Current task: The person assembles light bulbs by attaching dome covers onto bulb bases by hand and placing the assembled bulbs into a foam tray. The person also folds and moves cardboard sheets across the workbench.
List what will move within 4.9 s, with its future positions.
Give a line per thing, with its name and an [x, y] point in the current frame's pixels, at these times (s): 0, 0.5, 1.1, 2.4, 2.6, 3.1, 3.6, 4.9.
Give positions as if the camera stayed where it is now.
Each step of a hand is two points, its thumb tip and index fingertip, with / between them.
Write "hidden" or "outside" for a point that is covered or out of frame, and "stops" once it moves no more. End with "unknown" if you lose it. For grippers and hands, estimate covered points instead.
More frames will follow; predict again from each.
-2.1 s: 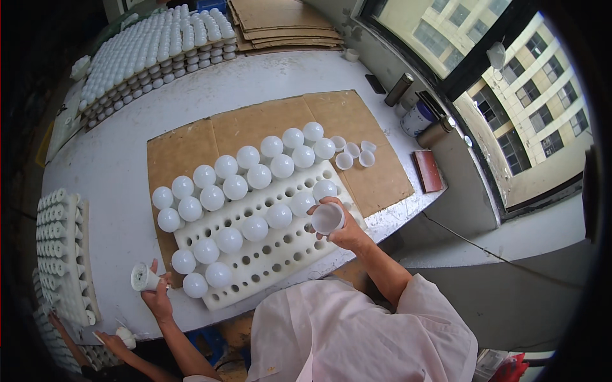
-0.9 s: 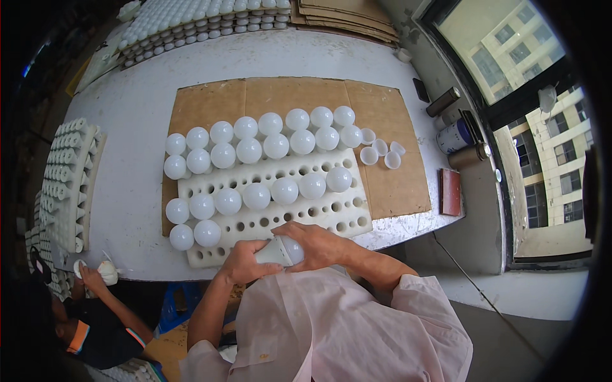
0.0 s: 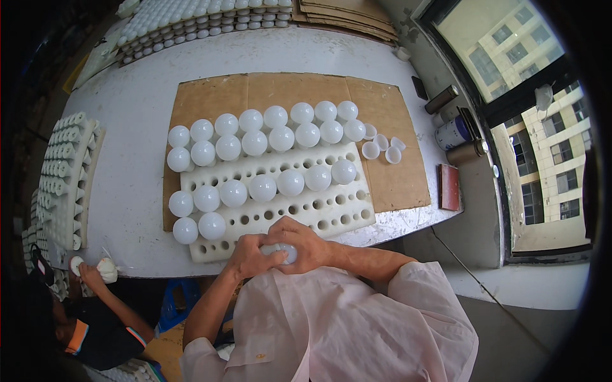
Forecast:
white dome cover: [288, 253] [264, 226] [240, 220] stops
white dome cover: [393, 155] [393, 155] [404, 151] [410, 243] [404, 231] [319, 215] [323, 226] [308, 241]
white LED bulb base: hidden hidden [125, 231] [134, 179] [128, 184] [282, 232] [318, 229] [307, 241]
left hand: [282, 256]/[276, 248] [246, 245]/[252, 245] [243, 253]/[241, 250] [141, 183]/[129, 182] [137, 179]/[132, 182] [265, 260]/[268, 235] [292, 258]/[290, 243] [289, 249]/[288, 247]
right hand: [280, 264]/[268, 242] [260, 241]/[252, 216] [379, 161]/[389, 148] [399, 244]/[421, 235] [395, 235]/[413, 223] [312, 241]/[308, 195] [316, 253]/[303, 211] [305, 257]/[302, 229]

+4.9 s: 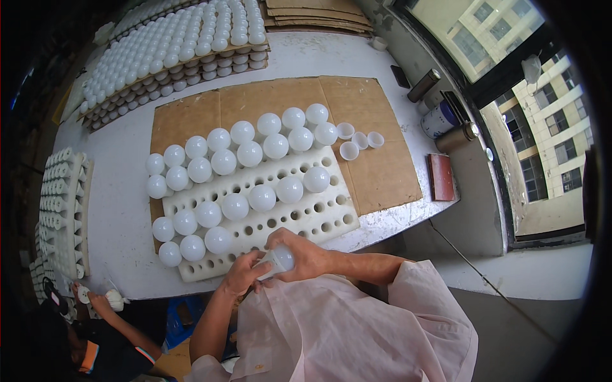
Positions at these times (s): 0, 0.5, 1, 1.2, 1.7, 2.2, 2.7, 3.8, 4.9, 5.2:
white dome cover: [281, 258] [341, 173] stops
white dome cover: [375, 139] [375, 139] [372, 145] [374, 164] [378, 218] [367, 217] [306, 222] [286, 261] [252, 233] [244, 233]
white LED bulb base: hidden [148, 227] [148, 227] [148, 227] [148, 227] [119, 207] [255, 247] [266, 265] hidden hidden
left hand: [268, 265]/[269, 262] [261, 263]/[259, 257] [226, 286]/[226, 285] [175, 284]/[170, 282] [149, 220]/[136, 205] [134, 206]/[128, 205] [259, 266]/[256, 247] [281, 279]/[274, 265] [236, 273]/[240, 270] [226, 282]/[231, 281]
right hand: [283, 273]/[276, 246] [338, 186]/[341, 161] [369, 152]/[372, 138] [372, 171]/[372, 158] [373, 231]/[385, 205] [361, 228]/[371, 201] [306, 248]/[294, 207] [288, 278]/[267, 247] [258, 245]/[245, 224] [311, 186]/[312, 172]

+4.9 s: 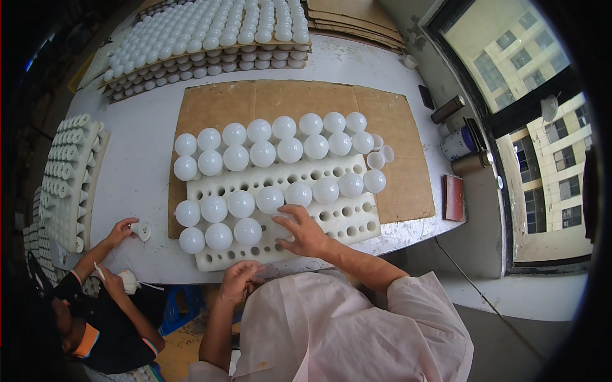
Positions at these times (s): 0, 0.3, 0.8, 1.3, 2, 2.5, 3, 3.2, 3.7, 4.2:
white dome cover: [386, 154] [386, 154] [383, 156] [388, 181] [393, 194] [396, 205] [383, 228] [367, 235] [332, 252] [324, 255]
white LED bulb base: [142, 230] [142, 230] [142, 230] [123, 193] [124, 199] [144, 225] [402, 233] [392, 243] [337, 262] [328, 268]
left hand: [254, 268]/[258, 265] [242, 276]/[246, 275] [197, 276]/[199, 277] [142, 206]/[128, 209] [138, 207]/[131, 210] [145, 228]/[140, 218] [335, 260]/[332, 238] [334, 269]/[329, 244] [308, 279]/[304, 254] [303, 283]/[299, 257]
right hand: [283, 242]/[276, 220] [344, 191]/[348, 177] [376, 163]/[376, 155] [383, 186]/[390, 172] [378, 202]/[395, 192] [389, 208]/[401, 201] [398, 218]/[369, 210] [362, 257]/[358, 220] [325, 278]/[318, 236] [319, 280]/[309, 240]

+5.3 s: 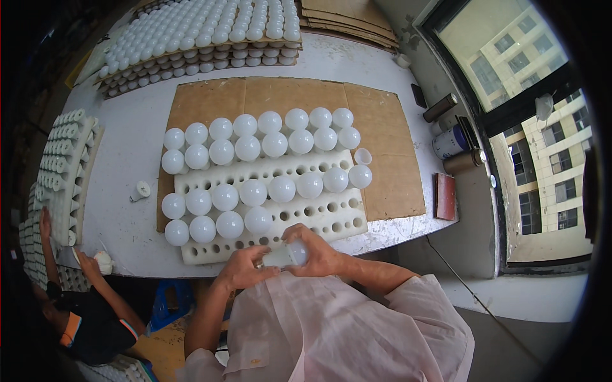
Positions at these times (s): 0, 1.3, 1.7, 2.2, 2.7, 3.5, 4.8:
white dome cover: [297, 253] [288, 213] stops
white dome cover: [362, 156] [362, 156] [362, 156] [380, 165] [364, 215] [332, 226] [332, 240]
white LED bulb base: [142, 191] [106, 203] [114, 227] [223, 241] [353, 222] [307, 238] [317, 248]
left hand: [274, 271]/[265, 256] [113, 199]/[111, 206] [119, 224]/[118, 218] [228, 257]/[218, 235] [343, 247]/[339, 225] [305, 258]/[306, 240] [291, 252]/[290, 248]
right hand: [293, 269]/[288, 245] [370, 229]/[377, 221] [364, 180]/[378, 170] [372, 170]/[385, 159] [368, 230]/[358, 196] [335, 247]/[322, 205] [319, 254]/[328, 226]

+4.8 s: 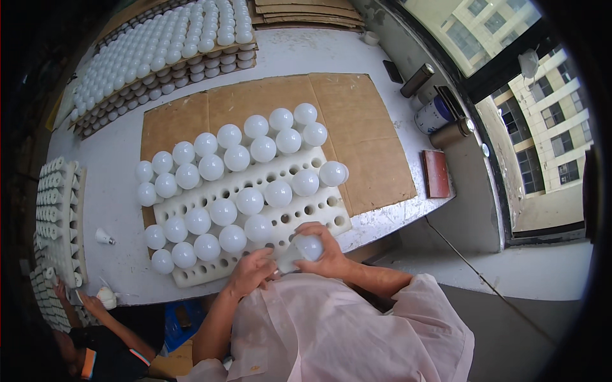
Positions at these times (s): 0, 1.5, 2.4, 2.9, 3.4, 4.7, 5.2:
white dome cover: [308, 247] [286, 218] stops
white dome cover: [344, 173] [344, 173] [325, 206] [288, 231] [279, 242] [278, 264] [314, 205]
white LED bulb base: [104, 237] [115, 253] [246, 243] [242, 250] [236, 256] [249, 274] hidden
left hand: [270, 264]/[271, 259] [103, 256]/[106, 258] [209, 246]/[233, 235] [229, 253]/[246, 242] [230, 255]/[241, 244] [254, 270]/[255, 262] [186, 287]/[182, 283]
right hand: [296, 264]/[300, 234] [343, 188]/[350, 167] [320, 225]/[324, 186] [289, 253]/[275, 208] [274, 271]/[262, 221] [275, 279]/[269, 257] [329, 213]/[338, 184]

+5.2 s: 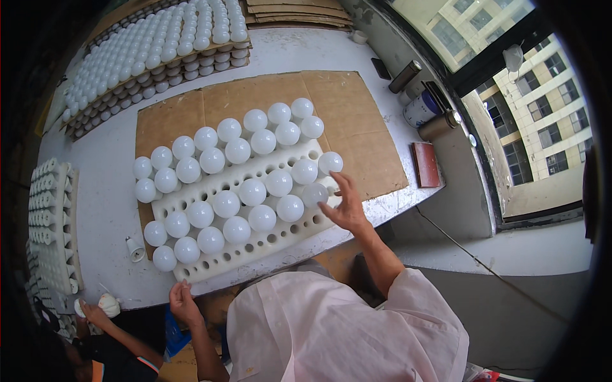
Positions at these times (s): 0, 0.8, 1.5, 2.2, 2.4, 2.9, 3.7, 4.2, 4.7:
white foam bulb tray: [244, 203] [242, 203] [244, 199] [249, 190] [243, 189] [244, 184] [238, 176] [236, 171] [239, 177]
large brown cardboard sheet: [267, 145] [267, 145] [267, 145] [280, 139] [278, 139] [324, 164] [358, 205] [392, 251] [411, 266]
left hand: [187, 286]/[183, 281] [183, 276]/[185, 274] [249, 259]/[257, 253] [251, 250]/[255, 239] [253, 243]/[255, 233] [251, 233]/[253, 224] [235, 216]/[238, 209] [242, 203]/[245, 198] [256, 254]/[245, 245]
right hand: [329, 203]/[337, 174] [339, 207]/[333, 206] [339, 209]/[327, 206] [353, 186]/[347, 185] [338, 190]/[334, 189] [380, 229]/[377, 230] [382, 287]/[381, 282] [440, 319]/[440, 316] [470, 339]/[474, 333]

